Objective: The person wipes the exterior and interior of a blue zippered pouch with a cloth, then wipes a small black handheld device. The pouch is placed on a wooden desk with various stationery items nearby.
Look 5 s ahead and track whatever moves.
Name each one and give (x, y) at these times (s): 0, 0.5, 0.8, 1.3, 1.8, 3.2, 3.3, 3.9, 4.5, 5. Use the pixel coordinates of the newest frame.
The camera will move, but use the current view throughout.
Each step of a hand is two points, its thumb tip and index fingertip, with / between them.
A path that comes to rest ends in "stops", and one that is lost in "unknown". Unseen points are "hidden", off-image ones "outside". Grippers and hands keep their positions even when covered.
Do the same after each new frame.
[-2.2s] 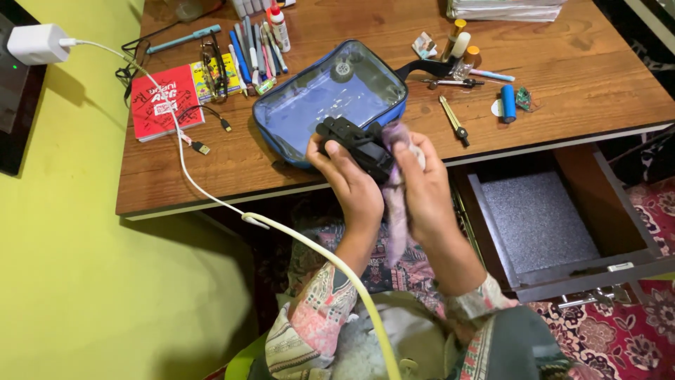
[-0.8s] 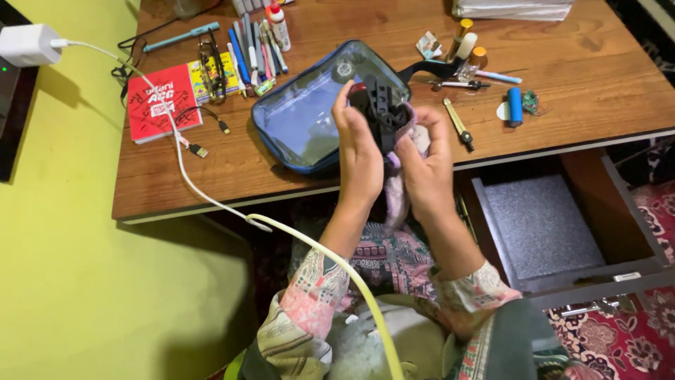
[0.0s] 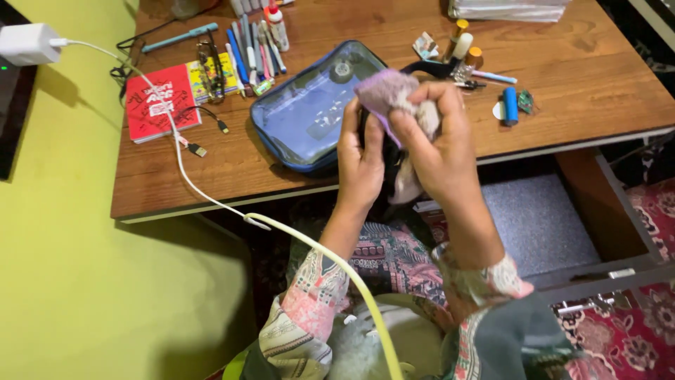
small black handheld device: (382, 142) (399, 163) (408, 151) (400, 160) (408, 158) (356, 125) (358, 124) (382, 136) (370, 132) (397, 136)
purple and white cloth: (399, 111) (418, 131) (461, 130) (432, 168) (441, 159) (433, 183) (432, 170) (423, 143) (405, 167) (423, 135)
left hand: (378, 117)/(376, 92) (394, 131)/(388, 103) (394, 135)/(399, 109) (385, 133)/(392, 109) (403, 146)/(410, 119) (336, 125)/(337, 99) (338, 128)/(337, 102) (368, 134)/(369, 110) (363, 138)/(364, 116) (385, 139)/(384, 106)
right hand: (397, 113)/(414, 107) (416, 119)/(431, 116) (474, 92)/(473, 79) (407, 160)/(420, 131) (461, 117)/(438, 112) (415, 174)/(420, 155) (418, 163)/(421, 143) (424, 152)/(432, 126) (401, 164)/(410, 149) (421, 101)/(408, 89)

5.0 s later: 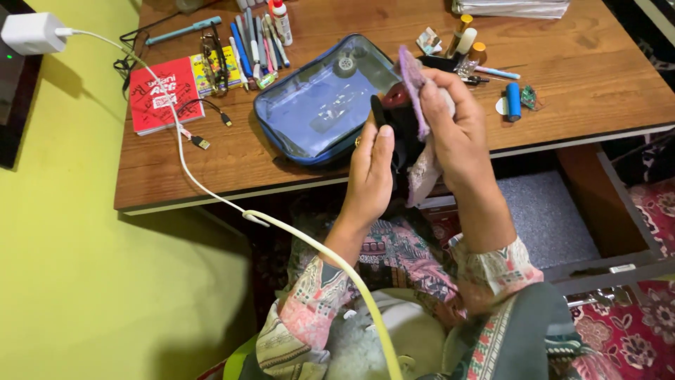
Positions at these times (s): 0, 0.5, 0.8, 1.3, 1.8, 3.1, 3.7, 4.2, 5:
small black handheld device: (399, 129) (417, 143) (422, 151) (404, 147) (424, 160) (408, 160) (397, 151) (360, 141) (403, 154)
purple and white cloth: (424, 127) (453, 125) (448, 133) (441, 145) (463, 136) (433, 148) (421, 156) (401, 164) (411, 194)
left hand: (386, 131)/(386, 99) (427, 168)/(406, 111) (425, 171)/(420, 121) (418, 164)/(407, 112) (417, 176)/(421, 131) (411, 171)/(405, 128) (433, 169)/(400, 122) (340, 130)/(358, 114) (405, 169)/(379, 129)
right hand: (423, 93)/(410, 81) (469, 100)/(456, 86) (443, 117)/(450, 106) (436, 147)/(450, 119) (499, 93)/(466, 100) (425, 138)/(446, 131) (426, 136)/(423, 126) (397, 162)/(402, 152) (439, 137)/(412, 127)

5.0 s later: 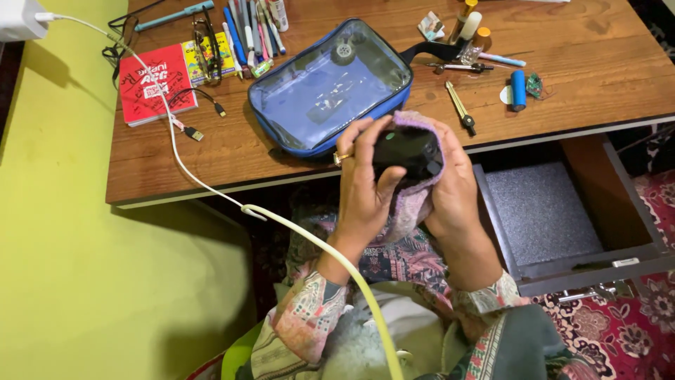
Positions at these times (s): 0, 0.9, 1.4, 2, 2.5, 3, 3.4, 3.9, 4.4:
small black handheld device: (406, 151) (396, 135) (382, 143) (385, 139) (391, 134) (397, 147) (389, 131) (396, 149) (383, 136)
purple and white cloth: (413, 192) (427, 140) (409, 137) (414, 130) (447, 130) (429, 142) (420, 126) (432, 144) (416, 133)
left hand: (407, 166)/(381, 124) (404, 152)/(392, 109) (386, 158)/(374, 110) (395, 158)/(380, 115) (407, 148)/(377, 115) (404, 164)/(382, 123) (406, 148)/(384, 118) (410, 166)/(386, 128) (384, 149)/(386, 120)
right hand: (444, 132)/(415, 121) (438, 129)/(430, 119) (415, 136)/(411, 123) (419, 125)/(421, 116) (475, 98)/(457, 83) (424, 128)/(426, 114) (428, 119)/(432, 97) (436, 123)/(434, 113) (424, 121)/(429, 107)

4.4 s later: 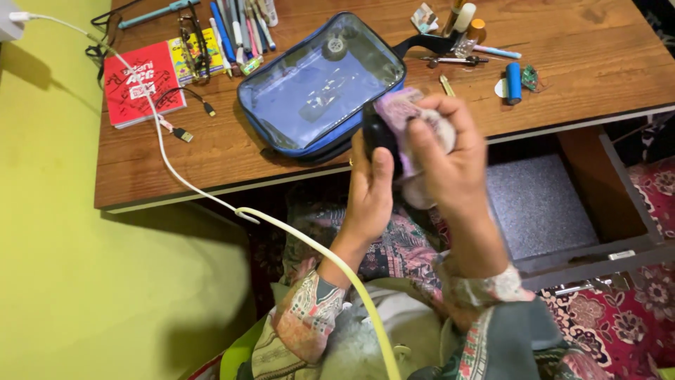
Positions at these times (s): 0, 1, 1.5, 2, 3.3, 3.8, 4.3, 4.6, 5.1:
small black handheld device: (380, 135) (377, 129) (373, 127) (381, 131) (378, 139) (351, 141) (365, 157) (365, 162) (365, 168)
purple and white cloth: (413, 132) (440, 148) (425, 159) (438, 154) (418, 162) (386, 182) (378, 218) (375, 220) (364, 224)
left hand: (380, 149)/(382, 119) (370, 145)/(374, 120) (376, 144)/(372, 122) (386, 151)/(376, 124) (391, 159)/(358, 114) (373, 157)/(357, 123) (378, 180)/(362, 122) (366, 176)/(365, 117) (355, 186)/(367, 128)
right hand: (422, 120)/(426, 104) (436, 141)/(438, 123) (415, 148)/(424, 135) (427, 134)/(434, 136) (403, 160)/(416, 131) (386, 213)/(395, 155) (393, 185)/(399, 156) (403, 183)/(396, 164) (393, 182)/(399, 174)

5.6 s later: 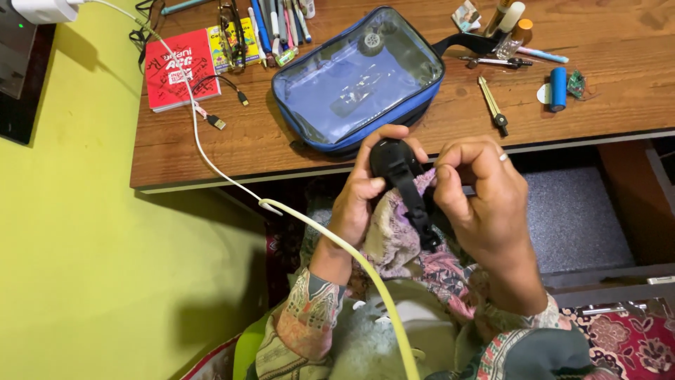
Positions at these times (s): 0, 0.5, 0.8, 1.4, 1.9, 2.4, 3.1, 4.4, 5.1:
small black handheld device: (399, 171) (391, 171) (394, 169) (397, 163) (389, 124) (420, 50) (411, 37) (425, 39) (414, 43)
purple and white cloth: (397, 224) (397, 224) (395, 230) (398, 221) (394, 190) (412, 137) (404, 128) (408, 129) (409, 132)
blue zippered pouch: (358, 78) (358, 78) (358, 78) (358, 78) (358, 78) (348, 78) (352, 58) (358, 65) (358, 65)
left hand: (382, 181)/(404, 133) (373, 171)/(401, 134) (382, 168)/(412, 142) (376, 151)/(409, 138) (363, 110)/(394, 96) (402, 28)/(428, 26) (394, 39)/(407, 26) (416, 44)/(425, 24) (419, 51)/(422, 26)
right hand: (439, 166)/(449, 162) (423, 183)/(426, 164) (419, 178)/(428, 169) (423, 165)/(429, 158) (425, 155)/(429, 149) (446, 47)/(443, 40) (437, 29)/(434, 27) (459, 42)/(458, 41) (431, 84)/(463, 46)

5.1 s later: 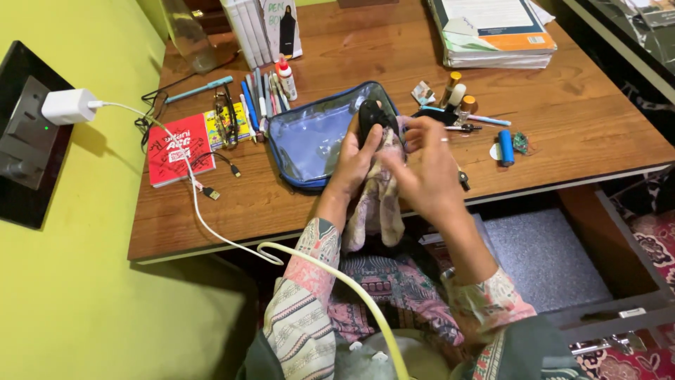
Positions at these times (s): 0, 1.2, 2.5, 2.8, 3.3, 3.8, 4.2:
small black handheld device: (373, 120) (367, 123) (367, 137) (370, 142) (375, 147) (370, 145) (364, 135)
purple and white cloth: (378, 192) (393, 150) (423, 189) (411, 209) (428, 210) (430, 179) (386, 170)
left hand: (377, 127)/(378, 107) (369, 127)/(374, 113) (343, 124)/(350, 109) (349, 124)/(346, 100) (371, 141)/(356, 102) (373, 135)/(350, 105) (374, 136)/(358, 107)
right hand: (387, 155)/(409, 126) (396, 143)/(398, 127) (425, 173)/(438, 164) (393, 188)/(409, 156) (416, 165)/(400, 162) (432, 121)/(414, 121) (390, 161)/(386, 135)

